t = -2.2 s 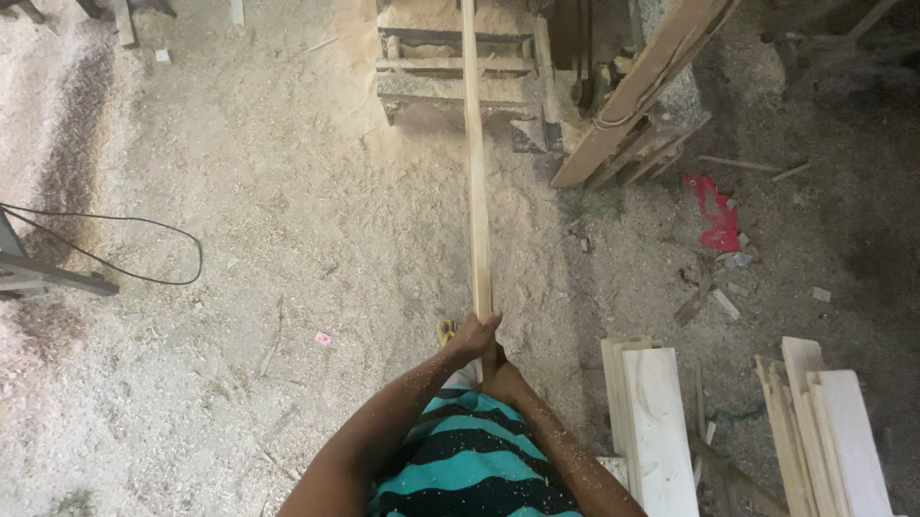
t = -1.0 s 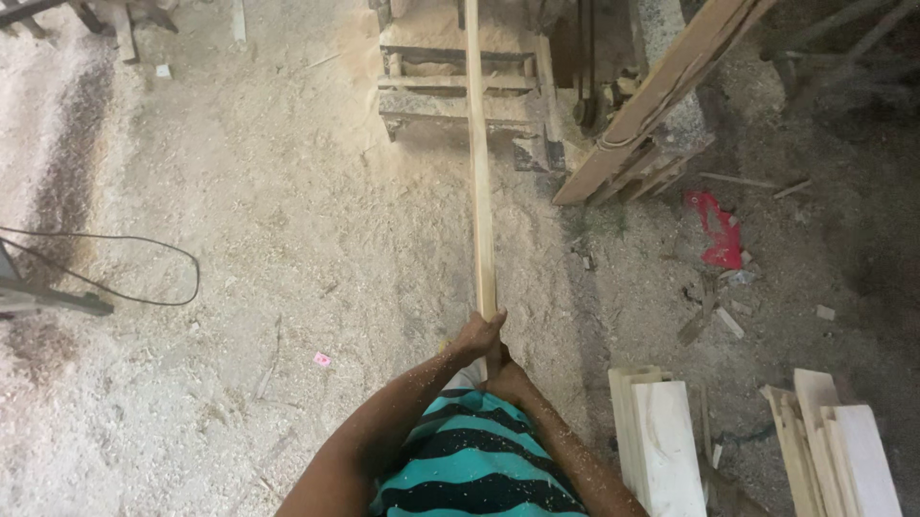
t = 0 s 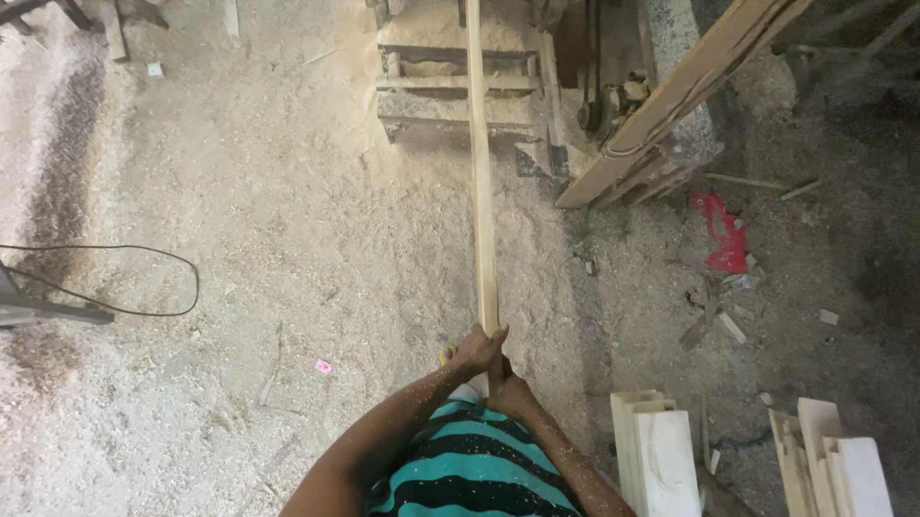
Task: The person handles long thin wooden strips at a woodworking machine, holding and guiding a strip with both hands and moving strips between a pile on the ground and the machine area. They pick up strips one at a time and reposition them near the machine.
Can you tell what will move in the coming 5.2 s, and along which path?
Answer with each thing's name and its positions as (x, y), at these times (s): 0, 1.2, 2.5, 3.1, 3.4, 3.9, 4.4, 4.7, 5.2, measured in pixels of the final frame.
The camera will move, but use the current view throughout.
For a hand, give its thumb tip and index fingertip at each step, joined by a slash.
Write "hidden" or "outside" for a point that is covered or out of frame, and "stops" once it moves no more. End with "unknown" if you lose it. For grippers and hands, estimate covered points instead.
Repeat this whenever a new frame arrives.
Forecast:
long thin pale wooden strip: (482, 184) (478, 150) (479, 131) (478, 134) (477, 127) (478, 116) (477, 109) (477, 100) (476, 89)
left hand: (504, 326)/(481, 336) (501, 281)/(481, 294) (500, 257)/(479, 272) (498, 258)/(478, 274) (493, 250)/(472, 265) (497, 240)/(483, 249) (494, 224)/(475, 244) (494, 218)/(476, 237) (493, 203)/(474, 224)
right hand: (476, 403)/(497, 341) (468, 351)/(490, 299) (476, 333)/(490, 280) (470, 326)/(489, 289) (467, 318)/(482, 274) (464, 301)/(483, 256) (462, 287)/(485, 252) (464, 278)/(488, 248) (465, 262)/(488, 225)

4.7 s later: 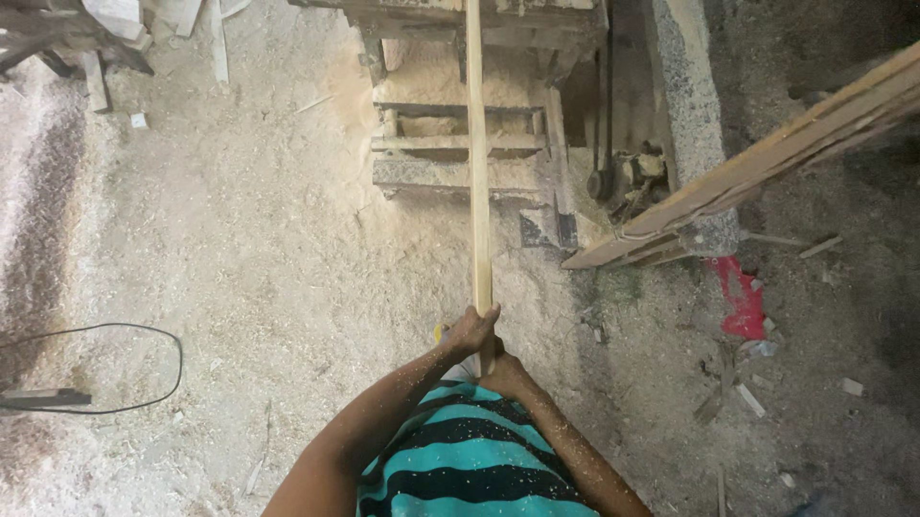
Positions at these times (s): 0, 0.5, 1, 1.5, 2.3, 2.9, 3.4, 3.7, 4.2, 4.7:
long thin pale wooden strip: (479, 180) (478, 166) (475, 154) (477, 138) (477, 121) (477, 110) (477, 101) (477, 95) (485, 96) (509, 58)
left hand: (496, 307)/(477, 320) (496, 289)/(475, 304) (491, 286)/(471, 299) (495, 267)/(474, 282) (494, 250)/(473, 266) (492, 236)/(472, 253) (491, 225)/(470, 242) (491, 218)/(473, 237) (499, 212)/(481, 222) (425, 164)/(415, 169)
right hand: (464, 381)/(490, 338) (465, 363)/(490, 314) (459, 353)/(481, 305) (466, 336)/(479, 292) (461, 320)/(477, 276) (460, 301)/(478, 258) (462, 290)/(482, 250) (464, 282)/(483, 243) (476, 275)/(491, 244) (474, 198)/(509, 176)

